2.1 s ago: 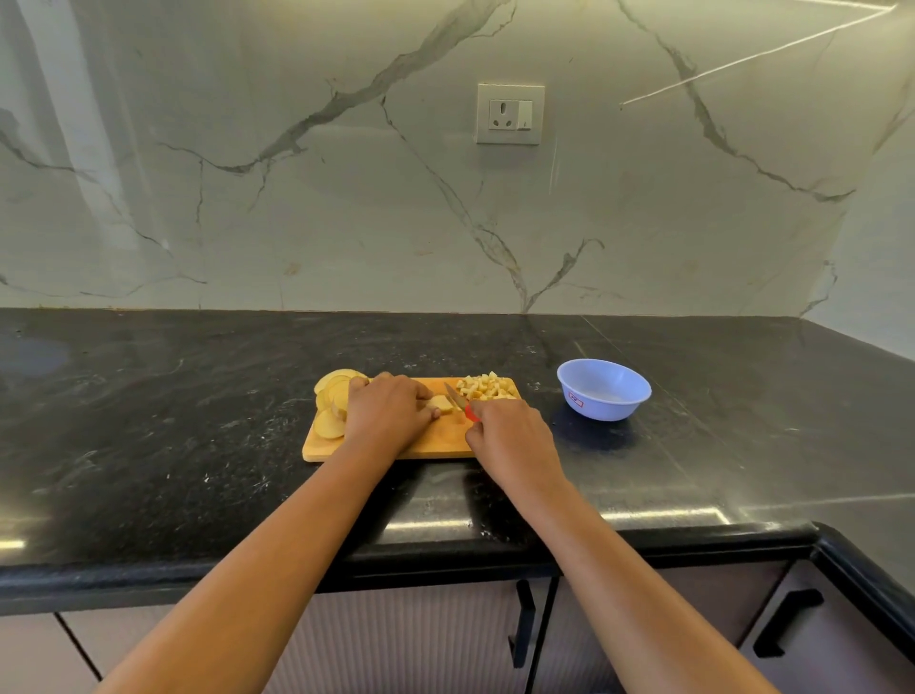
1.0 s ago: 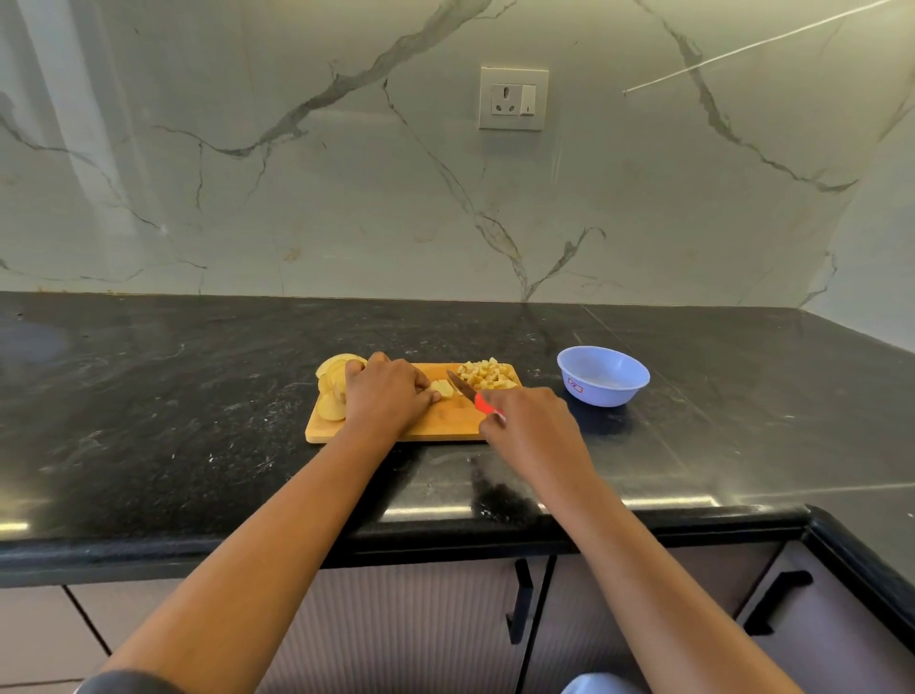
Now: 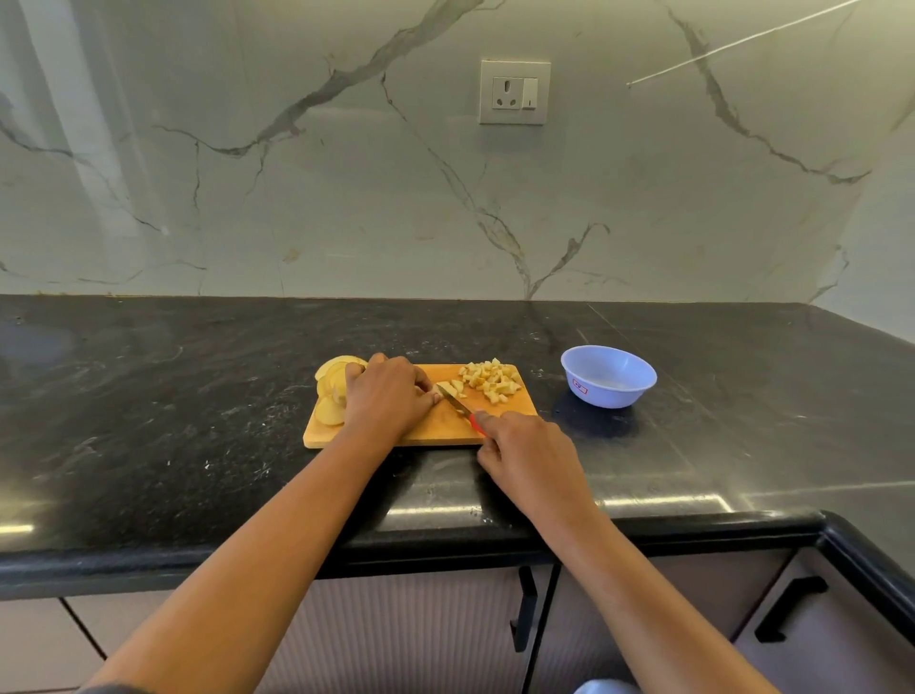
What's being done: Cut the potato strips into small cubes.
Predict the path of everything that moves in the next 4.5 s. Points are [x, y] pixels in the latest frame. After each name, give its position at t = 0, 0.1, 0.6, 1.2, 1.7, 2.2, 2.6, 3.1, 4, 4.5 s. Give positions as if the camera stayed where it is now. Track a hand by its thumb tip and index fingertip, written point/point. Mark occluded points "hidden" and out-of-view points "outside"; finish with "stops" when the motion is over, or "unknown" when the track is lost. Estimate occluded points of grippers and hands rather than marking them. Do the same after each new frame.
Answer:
small knife with red handle: [470, 418] [477, 413] [518, 399] [490, 408] [541, 398] [552, 394] [548, 395] [489, 391] [518, 383] [506, 387]
round potato slice: hidden hidden [390, 417] [390, 417] [390, 417] [390, 417] [390, 417] [385, 432] [445, 389] [456, 391]
bunch of potato strips: [445, 391] [448, 390] [468, 392] hidden hidden hidden hidden hidden hidden hidden
left hand: [440, 384]/[430, 382] [441, 386]/[431, 381] [475, 391]/[475, 379] [403, 369]/[409, 357] [464, 388]/[451, 379] [447, 391]/[437, 389] [467, 399]/[465, 377] [386, 416]/[391, 384] [420, 394]/[461, 366] [461, 406]/[449, 369]
right hand: [483, 424]/[467, 387] [493, 423]/[476, 387] [537, 410]/[529, 389] [513, 419]/[497, 392] [551, 403]/[548, 391] [564, 398]/[557, 390] [565, 405]/[554, 394] [505, 402]/[497, 380] [532, 398]/[528, 380] [522, 403]/[515, 378]

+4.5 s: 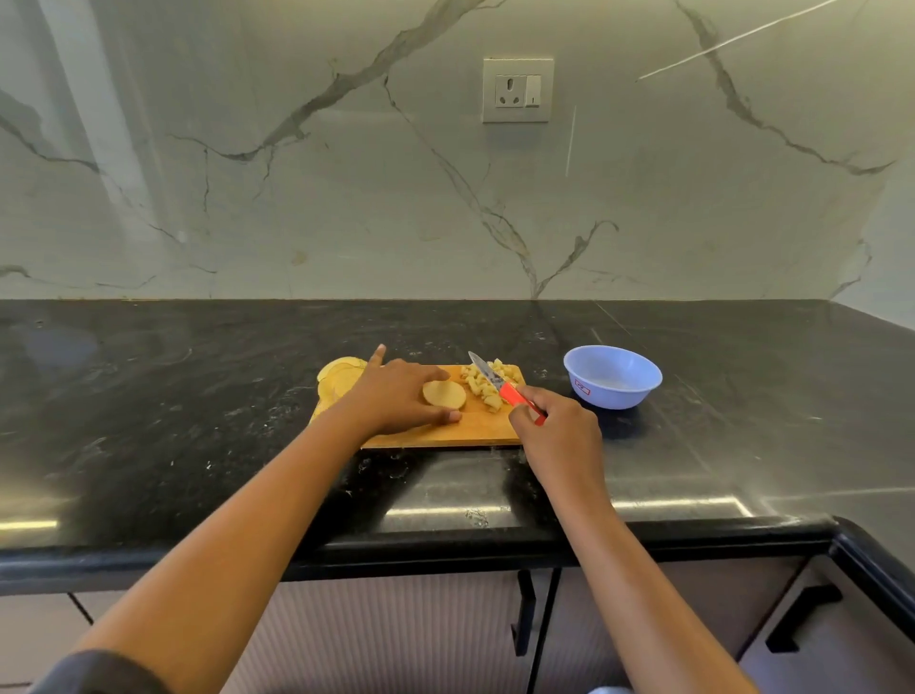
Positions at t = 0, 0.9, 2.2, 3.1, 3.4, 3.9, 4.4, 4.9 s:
small knife with red handle: [505, 388] [478, 389] [469, 400] [463, 387] [452, 388] [492, 407] [454, 389] [464, 421]
round potato slice: [443, 393] [427, 375] [413, 376] [406, 377] stops
left hand: [460, 407]/[450, 370] [443, 410]/[446, 385] [444, 407]/[446, 388] [441, 406]/[440, 405] [441, 406]/[443, 397] stops
right hand: [520, 404]/[515, 379] [493, 393]/[481, 376] [483, 409]/[470, 408] [478, 389]/[461, 378] [460, 392]/[454, 388] [509, 416]/[485, 400] [465, 393]/[448, 376] [476, 430]/[468, 425]

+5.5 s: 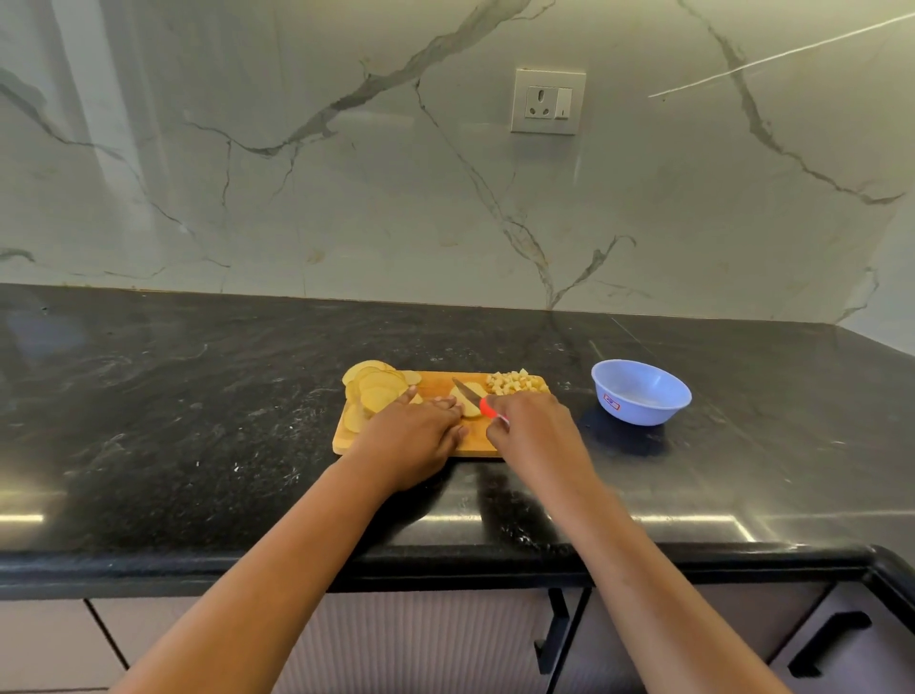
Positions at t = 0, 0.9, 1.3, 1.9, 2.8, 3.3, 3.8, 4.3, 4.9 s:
small knife with red handle: [483, 405] [517, 458] [487, 413] [472, 415] [549, 401] [547, 401] [534, 407] [521, 422] [519, 420]
left hand: [463, 423]/[465, 398] [459, 421]/[463, 400] [461, 424]/[464, 405] [458, 424]/[464, 401] [453, 407]/[487, 366] [459, 409]/[481, 388] [471, 404]/[449, 377] [463, 401]/[448, 375] [474, 408]/[463, 373]
right hand: [497, 409]/[482, 400] [536, 467]/[509, 450] [499, 417]/[483, 389] [484, 428]/[479, 425] [560, 417]/[551, 389] [557, 417]/[554, 387] [547, 420]/[541, 388] [530, 428]/[517, 399] [524, 427]/[516, 393]

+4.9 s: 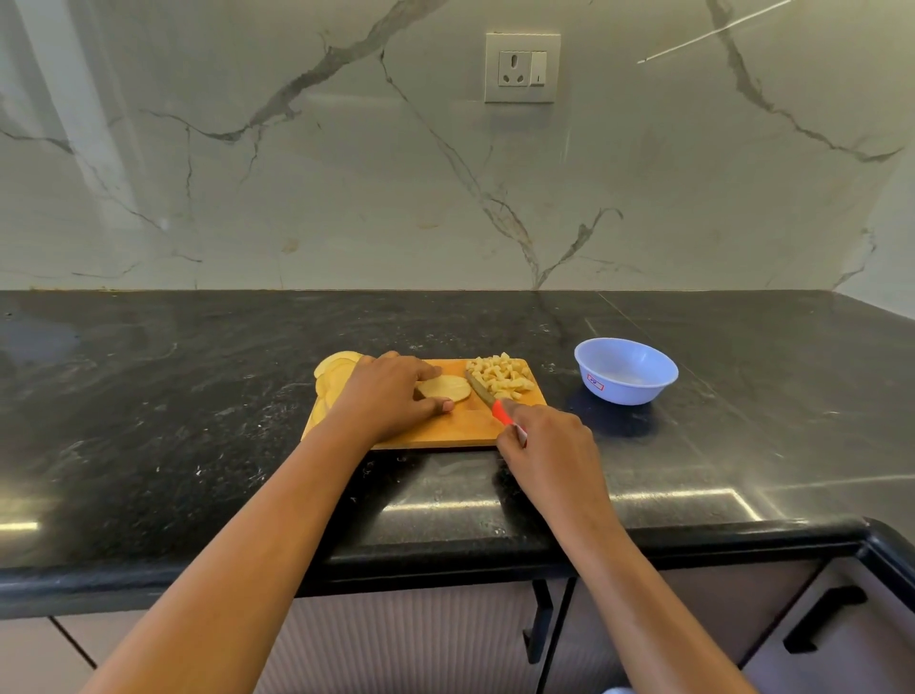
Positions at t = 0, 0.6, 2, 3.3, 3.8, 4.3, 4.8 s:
small knife with red handle: [496, 406] [486, 402] [487, 395] [478, 409] [466, 392] [455, 395] [460, 404]
right hand: [501, 413]/[493, 378] [495, 408]/[485, 376] [497, 401]/[483, 371] [491, 413]/[481, 409] [478, 395]/[463, 379] [463, 402]/[462, 402] [467, 408]/[461, 396]

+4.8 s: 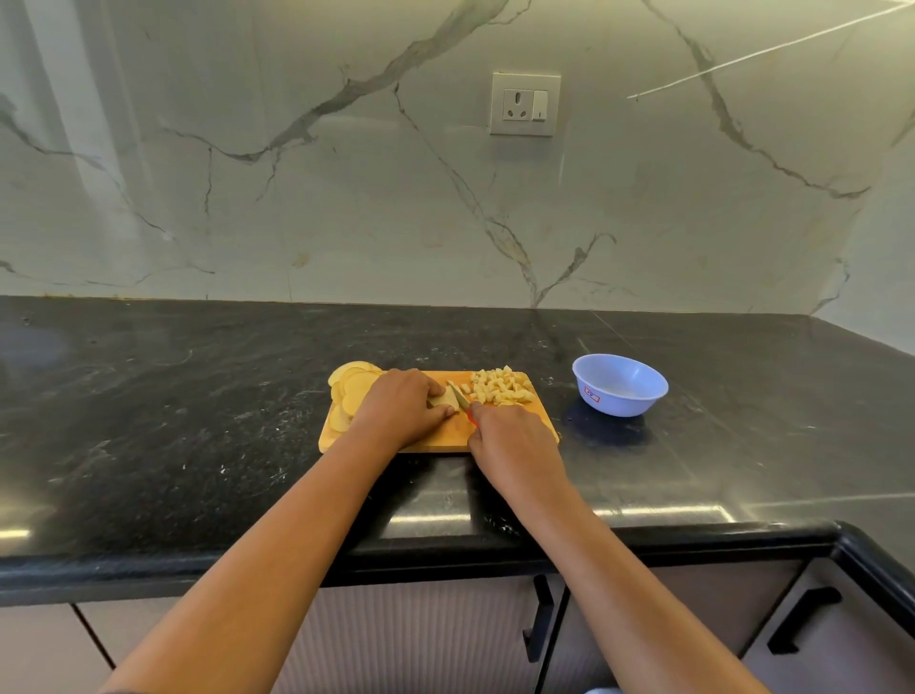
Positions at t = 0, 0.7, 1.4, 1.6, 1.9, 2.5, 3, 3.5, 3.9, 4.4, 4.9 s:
small knife with red handle: [467, 411] [470, 402] [455, 405] [464, 423] [465, 409] [453, 404] [448, 402] [465, 424] [471, 402] [455, 405] [445, 406]
left hand: [454, 398]/[441, 379] [446, 398]/[434, 390] [442, 397]/[430, 409] [447, 397]/[437, 388] [449, 397]/[437, 384] [445, 392]/[436, 379] [447, 390]/[437, 386] [445, 396]/[434, 379] [438, 394]/[428, 375] [437, 393]/[426, 379] [439, 392]/[430, 383]
right hand: [475, 414]/[468, 404] [477, 403]/[466, 393] [462, 410]/[461, 413] [470, 436]/[467, 433] [477, 417]/[469, 409] [461, 408]/[456, 402] [457, 416]/[456, 417] [473, 430]/[465, 421] [478, 409]/[468, 381] [463, 407]/[450, 384] [447, 406]/[445, 397]

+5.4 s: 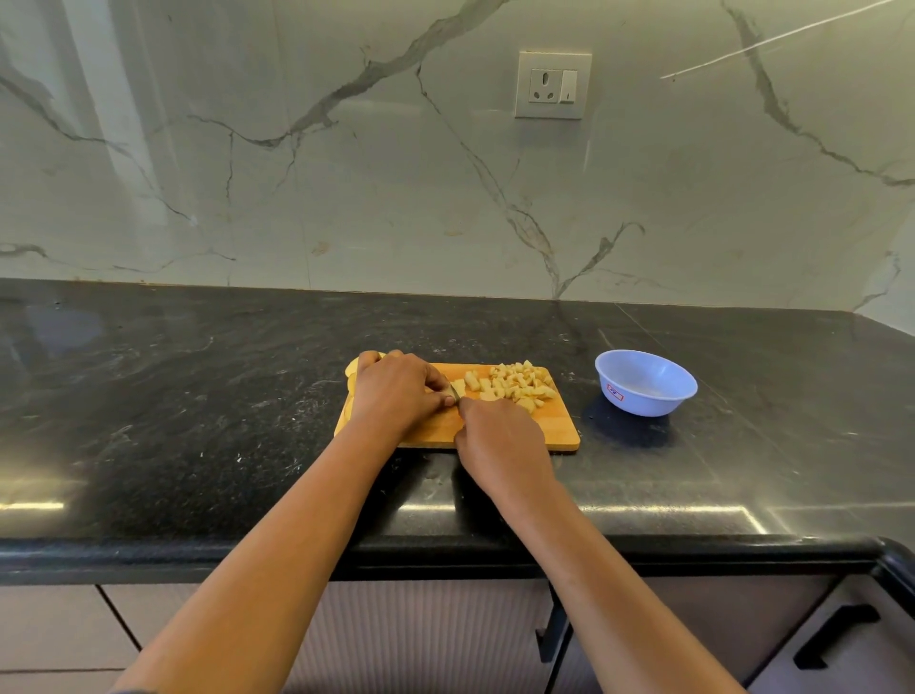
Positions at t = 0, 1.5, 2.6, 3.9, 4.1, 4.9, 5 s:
small knife with red handle: [457, 398] [538, 385] [561, 377] [563, 375] [565, 375] [582, 372] [582, 374]
left hand: [454, 384]/[445, 376] [509, 381]/[516, 344] [475, 344]/[485, 316] [479, 354]/[482, 332] [493, 364]/[494, 358] [495, 352]/[485, 332] [510, 365]/[478, 344]
right hand: [464, 410]/[462, 408] [564, 412]/[549, 382] [583, 397]/[576, 377] [584, 393]/[581, 368] [585, 393]/[583, 368] [600, 382]/[597, 368] [600, 385]/[597, 371]

